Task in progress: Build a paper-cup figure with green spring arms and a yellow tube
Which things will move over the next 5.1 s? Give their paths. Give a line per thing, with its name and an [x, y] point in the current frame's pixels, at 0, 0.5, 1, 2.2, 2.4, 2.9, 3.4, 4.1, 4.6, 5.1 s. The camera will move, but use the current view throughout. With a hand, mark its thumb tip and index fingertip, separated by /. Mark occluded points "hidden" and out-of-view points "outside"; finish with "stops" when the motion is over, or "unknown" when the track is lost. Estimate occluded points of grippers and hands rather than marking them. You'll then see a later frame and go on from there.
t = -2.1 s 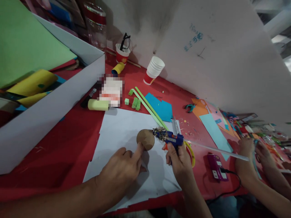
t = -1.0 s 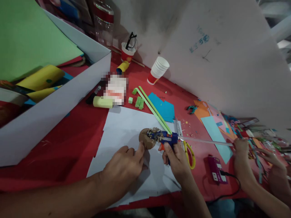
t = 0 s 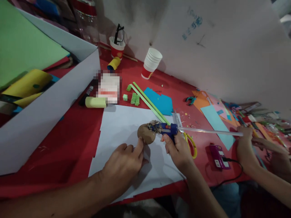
blue hot glue gun: [165, 129] [181, 135] [191, 142] [197, 147] [196, 146] [188, 142] [172, 135] [167, 132] [168, 131] [170, 130]
brown and white cardboard disc: [146, 134] [146, 134] [148, 134] [152, 124] [152, 128] [149, 138] stops
left hand: [143, 157]/[141, 148] [142, 147]/[145, 137] [145, 143]/[153, 138] [154, 130]/[151, 117] [155, 140]/[155, 131] [144, 162]/[146, 144] [167, 172]/[157, 151] [165, 169]/[157, 151] [162, 168]/[158, 152] [159, 172]/[160, 159]
right hand: [164, 135]/[163, 140] [183, 141]/[177, 145] [194, 149]/[186, 150] [200, 153]/[192, 157] [198, 153]/[191, 157] [190, 148]/[182, 148] [175, 142]/[171, 146] [169, 137]/[169, 143] [170, 136]/[169, 141] [172, 136]/[172, 142]

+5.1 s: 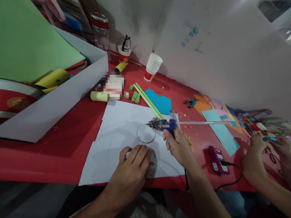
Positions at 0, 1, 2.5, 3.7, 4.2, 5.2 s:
blue hot glue gun: [164, 125] [170, 129] [171, 142] [159, 134] [160, 126] [160, 127]
left hand: [150, 162]/[152, 151] [154, 159]/[150, 145] [149, 168]/[150, 174] [148, 167]/[147, 175] stops
right hand: [165, 129]/[165, 136] [171, 133]/[171, 140] [172, 148]/[170, 146] [160, 140]/[160, 140] [160, 131]/[161, 136] [161, 132]/[160, 137]

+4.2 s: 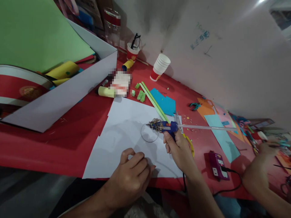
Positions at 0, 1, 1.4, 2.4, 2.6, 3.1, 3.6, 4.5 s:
blue hot glue gun: [165, 127] [164, 127] [162, 128] [163, 142] [168, 143] [167, 144] [173, 146] [174, 144]
right hand: [165, 132]/[165, 136] [165, 133]/[164, 138] [163, 133]/[162, 136] [164, 150]/[165, 152] [168, 151]/[168, 149] [168, 151]/[167, 147] [174, 155]/[173, 152] [176, 152]/[173, 149]

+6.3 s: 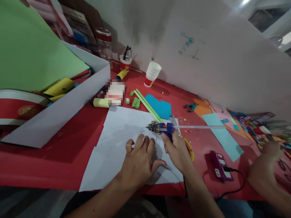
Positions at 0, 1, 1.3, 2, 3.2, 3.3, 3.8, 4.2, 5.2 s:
blue hot glue gun: [162, 128] [191, 131] stops
red and white paper cup: hidden hidden hidden hidden [159, 124] [157, 129] [150, 131] [150, 131] [154, 116]
small green paper scrap: hidden hidden hidden hidden [170, 131] [169, 132] [160, 134] [159, 133] [154, 128]
left hand: [165, 159]/[154, 141] [133, 104]/[135, 104] [134, 109]/[140, 107] [135, 112]/[143, 111] [136, 105]/[134, 88] [125, 97]/[124, 85] [124, 98]/[128, 91] [125, 98]/[129, 94] [149, 122]/[147, 96]
right hand: [163, 132]/[163, 134] [189, 112]/[187, 116] [161, 70]/[159, 69] unknown

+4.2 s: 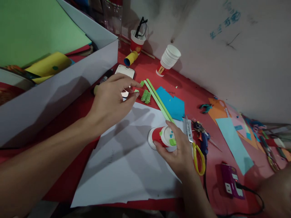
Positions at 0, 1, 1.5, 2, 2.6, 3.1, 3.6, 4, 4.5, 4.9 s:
red and white paper cup: [161, 137] [176, 126] [171, 127] [168, 127] [158, 118] [163, 130] [161, 129] [160, 127] [152, 113] [156, 116]
small green paper scrap: [173, 142] [177, 144] [178, 148] [175, 145] [164, 132] hidden hidden hidden [161, 120] [173, 129]
left hand: [135, 92]/[141, 87] [172, 137]/[167, 94] [174, 153]/[164, 88] [169, 152]/[158, 86] [164, 131]/[150, 87] [158, 156]/[164, 96] [156, 146]/[164, 114] [160, 145]/[167, 107] [159, 118]/[151, 91] [164, 127]/[156, 95]
right hand: [157, 141]/[165, 122] [164, 133]/[200, 110] [169, 155]/[178, 113] [165, 150]/[182, 111] [161, 134]/[179, 110] [160, 148]/[188, 111] [159, 149]/[187, 114] [159, 146]/[181, 113] [169, 134]/[176, 125] [176, 130]/[170, 127]

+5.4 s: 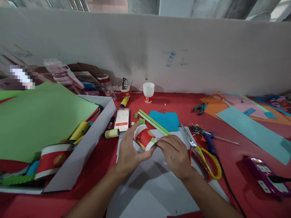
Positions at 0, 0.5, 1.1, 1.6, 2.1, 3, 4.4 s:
red and white paper cup: [145, 137] [146, 138] [147, 139] [146, 143] [153, 155] [162, 139] [159, 141]
small green paper scrap: [155, 143] [154, 145] [158, 147] [166, 135] [180, 95] stops
left hand: [153, 147]/[141, 123] [153, 142]/[144, 123] [147, 134]/[141, 125] [145, 134]/[145, 132] [156, 144]/[156, 142] [139, 132]/[141, 121] [155, 157]/[149, 122]
right hand: [162, 145]/[153, 145] [161, 145]/[154, 145] [163, 148]/[156, 149] [167, 135]/[165, 132] [177, 130]/[179, 116] [161, 139]/[165, 126] [162, 134]/[163, 134]

